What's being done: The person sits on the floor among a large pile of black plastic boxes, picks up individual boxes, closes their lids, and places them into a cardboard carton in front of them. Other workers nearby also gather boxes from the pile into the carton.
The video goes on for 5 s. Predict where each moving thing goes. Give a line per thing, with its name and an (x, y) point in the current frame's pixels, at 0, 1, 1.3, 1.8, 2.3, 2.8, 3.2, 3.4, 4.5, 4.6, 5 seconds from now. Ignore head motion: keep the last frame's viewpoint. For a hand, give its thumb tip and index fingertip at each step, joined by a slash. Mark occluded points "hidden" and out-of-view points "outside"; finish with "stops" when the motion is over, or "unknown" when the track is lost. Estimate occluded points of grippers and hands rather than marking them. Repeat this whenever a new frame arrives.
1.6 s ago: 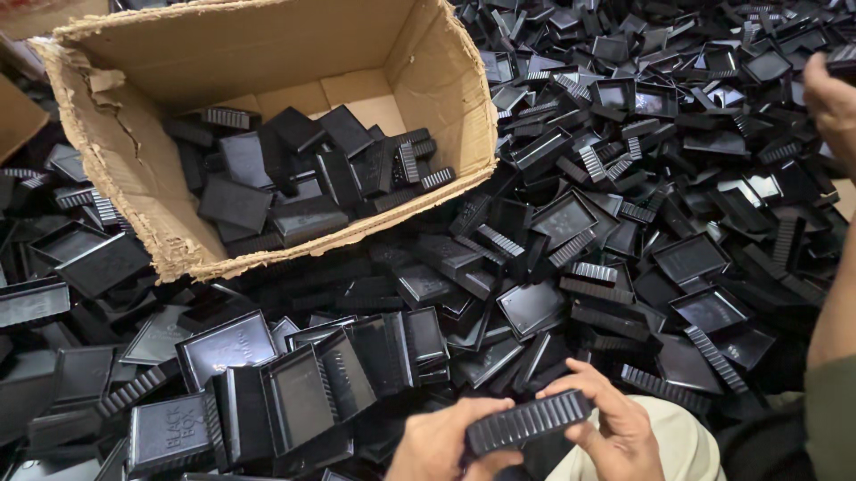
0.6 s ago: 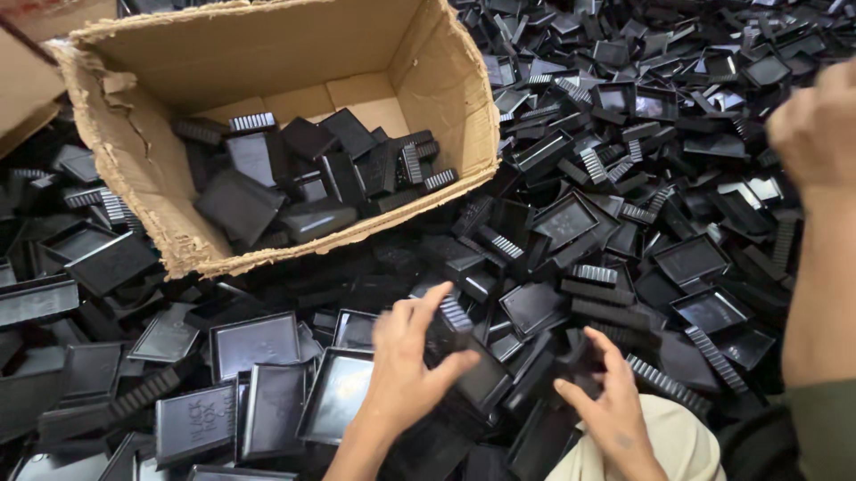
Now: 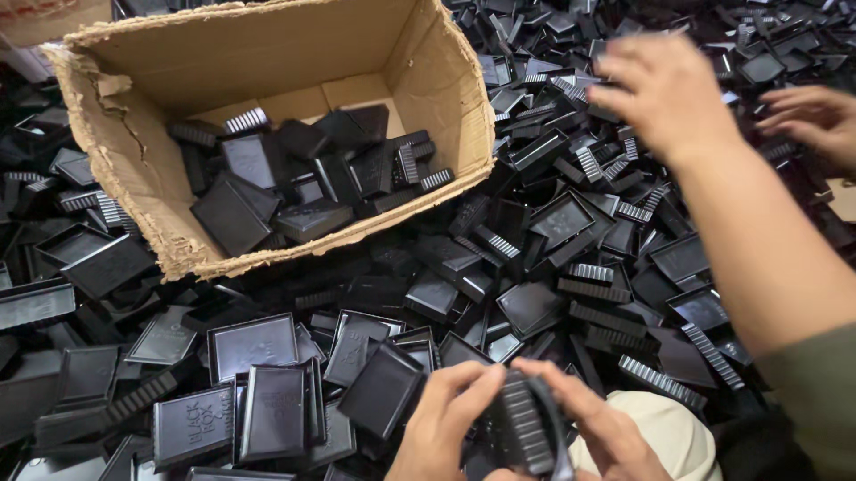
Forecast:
black plastic box: (532, 422) (489, 432) (486, 421) (512, 411) (170, 133) (249, 152) stops
black plastic box: hidden hidden hidden (472, 369) (464, 370) (583, 339) (589, 396) (555, 410) (519, 422) (511, 420) (517, 428)
black plastic box lid: hidden hidden hidden hidden hidden (477, 380) (485, 396) (478, 388) (501, 429) (492, 424) hidden
left hand: (525, 467)/(498, 369) (491, 467)/(491, 393) (511, 460)/(497, 388) (490, 451)/(478, 399) (419, 382)/(409, 317) (485, 435)/(481, 405) (482, 445)/(466, 430) (458, 426)/(448, 407) (527, 455)/(495, 379) (525, 458)/(489, 386) (514, 444)/(515, 422)
right hand: (557, 471)/(547, 369) (542, 478)/(513, 393) (536, 439)/(517, 374) (548, 402)/(541, 367) (472, 413)/(478, 360) (593, 374)/(627, 316) (611, 422)/(610, 347) (573, 444)/(572, 359) (545, 451)/(530, 374) (546, 449)/(533, 368) (539, 469)/(535, 378)

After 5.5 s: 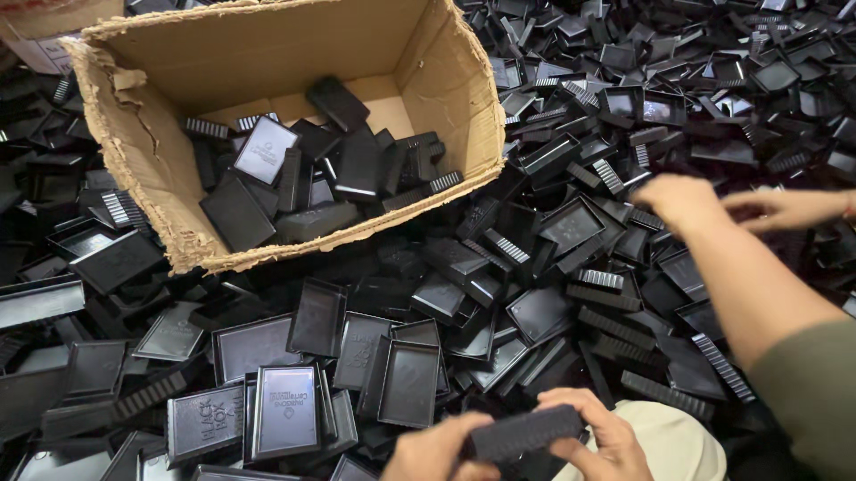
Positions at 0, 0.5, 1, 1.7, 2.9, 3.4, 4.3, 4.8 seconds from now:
black plastic box: (524, 433) (240, 130) (231, 152) stops
black plastic box: hidden (509, 430) (509, 421) (536, 433) (182, 90) (247, 205) stops
black plastic box: hidden hidden hidden hidden hidden (402, 335) (509, 439) (521, 436)
left hand: (495, 458)/(488, 411) (440, 373)/(409, 319) (484, 450)/(443, 373) (509, 463)/(524, 428) (436, 367)/(411, 309) (439, 371)/(407, 314) (497, 461)/(495, 429) (504, 466)/(513, 438)
right hand: (546, 444)/(543, 395) (503, 477)/(500, 436) (538, 463)/(555, 355) (569, 436)/(572, 350) (542, 480)/(520, 382) (526, 472)/(501, 438) outside/(534, 395) (563, 437)/(538, 388)

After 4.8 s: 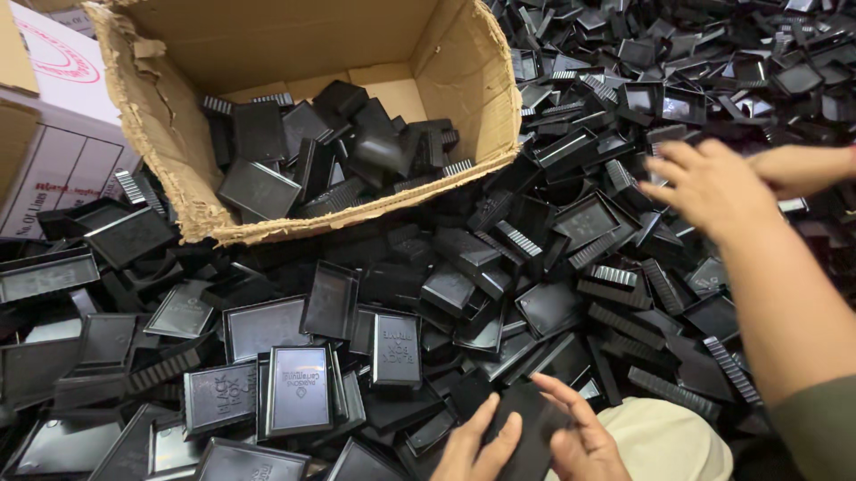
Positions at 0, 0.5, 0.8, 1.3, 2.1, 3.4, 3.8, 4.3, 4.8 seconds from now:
black plastic box: (526, 428) (397, 177) (256, 109) (232, 131) stops
black plastic box: hidden hidden (506, 404) (493, 418) (534, 424) (292, 87) stops
black plastic box: hidden hidden hidden hidden hidden (571, 297) (589, 364) (612, 367) (516, 404)
black plastic box lid: hidden hidden hidden hidden hidden (430, 306) (464, 310) (467, 292) (467, 292)
left hand: (505, 456)/(516, 429) (388, 256)/(354, 193) (435, 356)/(393, 330) (473, 473)/(478, 407) (491, 449)/(497, 412) (435, 349)/(440, 313) (455, 331)/(449, 296) (447, 341)/(450, 327) (512, 409)/(498, 374)
right hand: (566, 431)/(542, 382) (501, 455)/(501, 381) (477, 453)/(485, 413) (517, 472)/(535, 366) (571, 405)/(539, 370) (536, 327)/(566, 268) (591, 388)/(600, 324) (599, 394)/(616, 322) (544, 412)/(531, 352)

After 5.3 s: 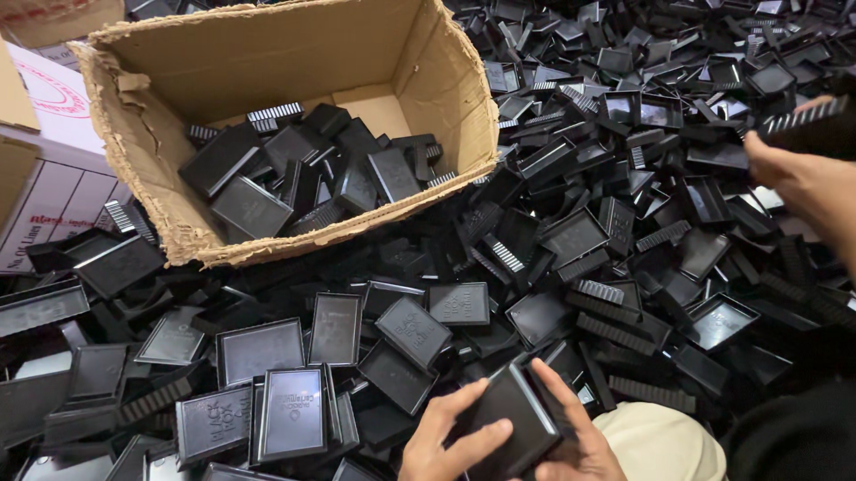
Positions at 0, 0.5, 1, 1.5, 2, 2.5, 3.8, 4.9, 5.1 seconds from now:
black plastic box: (508, 421) (530, 420) (348, 158) (291, 141) (226, 121) (226, 121) (226, 121) hidden hidden
black plastic box: hidden hidden hidden (590, 317) (514, 430) (545, 438) (321, 102) (230, 112) (230, 112)
black plastic box: hidden hidden hidden hidden (571, 299) (571, 299) (571, 304) (604, 374) (555, 392)
black plastic box lid: hidden hidden hidden hidden hidden hidden hidden (510, 347) (538, 399)
left hand: (512, 466)/(503, 417) (489, 446)/(501, 416) (371, 235)/(337, 196) (494, 345)/(492, 336) (503, 437)/(493, 410) (536, 456)/(524, 432) (399, 216)/(371, 172) (512, 376)/(501, 339) (546, 435)/(539, 374)
right hand: (537, 470)/(540, 372) (549, 442)/(544, 364) (570, 314)/(597, 271) (574, 343)/(601, 305) (548, 444)/(531, 382) (613, 379)/(586, 343) (579, 321)/(580, 290) (623, 399)/(632, 333) (582, 430)/(583, 348)

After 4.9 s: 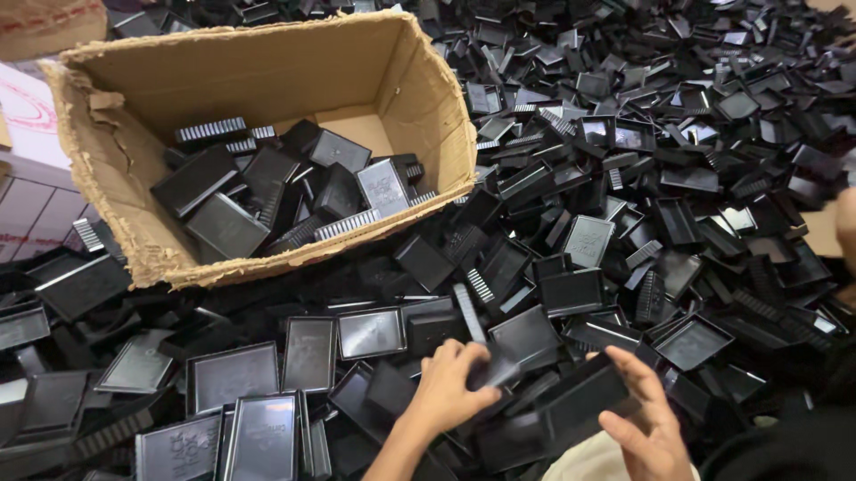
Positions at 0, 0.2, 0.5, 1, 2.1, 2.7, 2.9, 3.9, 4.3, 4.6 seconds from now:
black plastic box: (584, 394) (536, 414) (535, 424) (519, 423) (484, 413) (406, 274) (119, 74) (214, 227) stops
black plastic box lid: (492, 367) (519, 422) (521, 433) (445, 329) (436, 331) stops
black plastic box: hidden hidden hidden hidden hidden hidden (496, 436) (472, 437) (490, 449) (481, 464)
left hand: (494, 397)/(483, 359) (527, 460)/(519, 397) (540, 463)/(525, 404) (401, 339)/(412, 317) (491, 464)/(474, 394) (386, 324)/(358, 278) (375, 331)/(400, 284) (453, 477)/(447, 432) (477, 474)/(488, 449) (472, 478)/(462, 440)
right hand: (604, 421)/(612, 352) (563, 453)/(564, 369) (553, 465)/(559, 370) (503, 433)/(516, 380) (508, 419)/(495, 364) (497, 453)/(497, 390) (519, 476)/(486, 409) (527, 469)/(518, 376) (552, 455)/(538, 368) (509, 475)/(504, 423)

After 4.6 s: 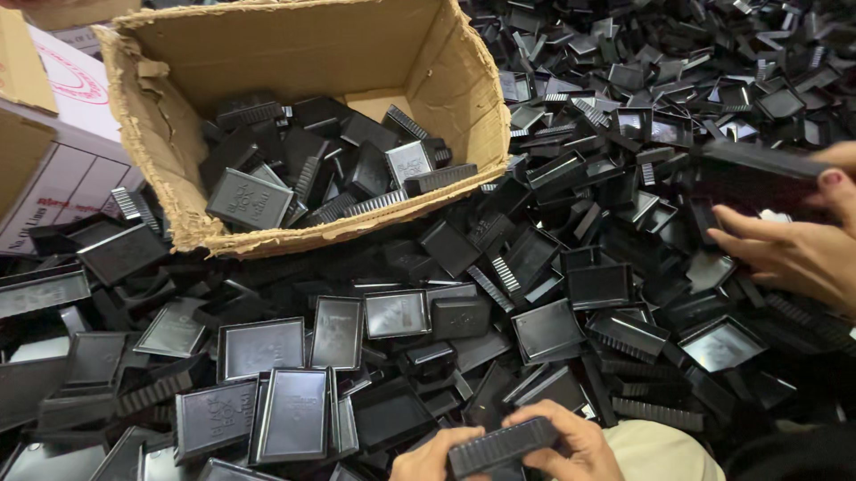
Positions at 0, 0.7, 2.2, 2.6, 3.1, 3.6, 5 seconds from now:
black plastic box: (502, 448) (252, 110) stops
black plastic box: (547, 330) (535, 337) (426, 231) (212, 146) stops
black plastic box: hidden hidden hidden (522, 394) (554, 387) (546, 412) (516, 386)
black plastic box lid: hidden hidden hidden (446, 295) (513, 399) (519, 411) hidden
left hand: (486, 462)/(478, 424) (467, 331)/(482, 305) (397, 256)/(374, 222) (454, 325)/(465, 287) (529, 442)/(507, 372) (539, 459)/(511, 387) (475, 387)/(478, 345)
right hand: (523, 462)/(519, 411) (565, 367)/(551, 327) (529, 423)/(531, 360) (545, 430)/(542, 356) (546, 446)/(549, 383) (703, 272)/(638, 268) (551, 404)/(553, 366)

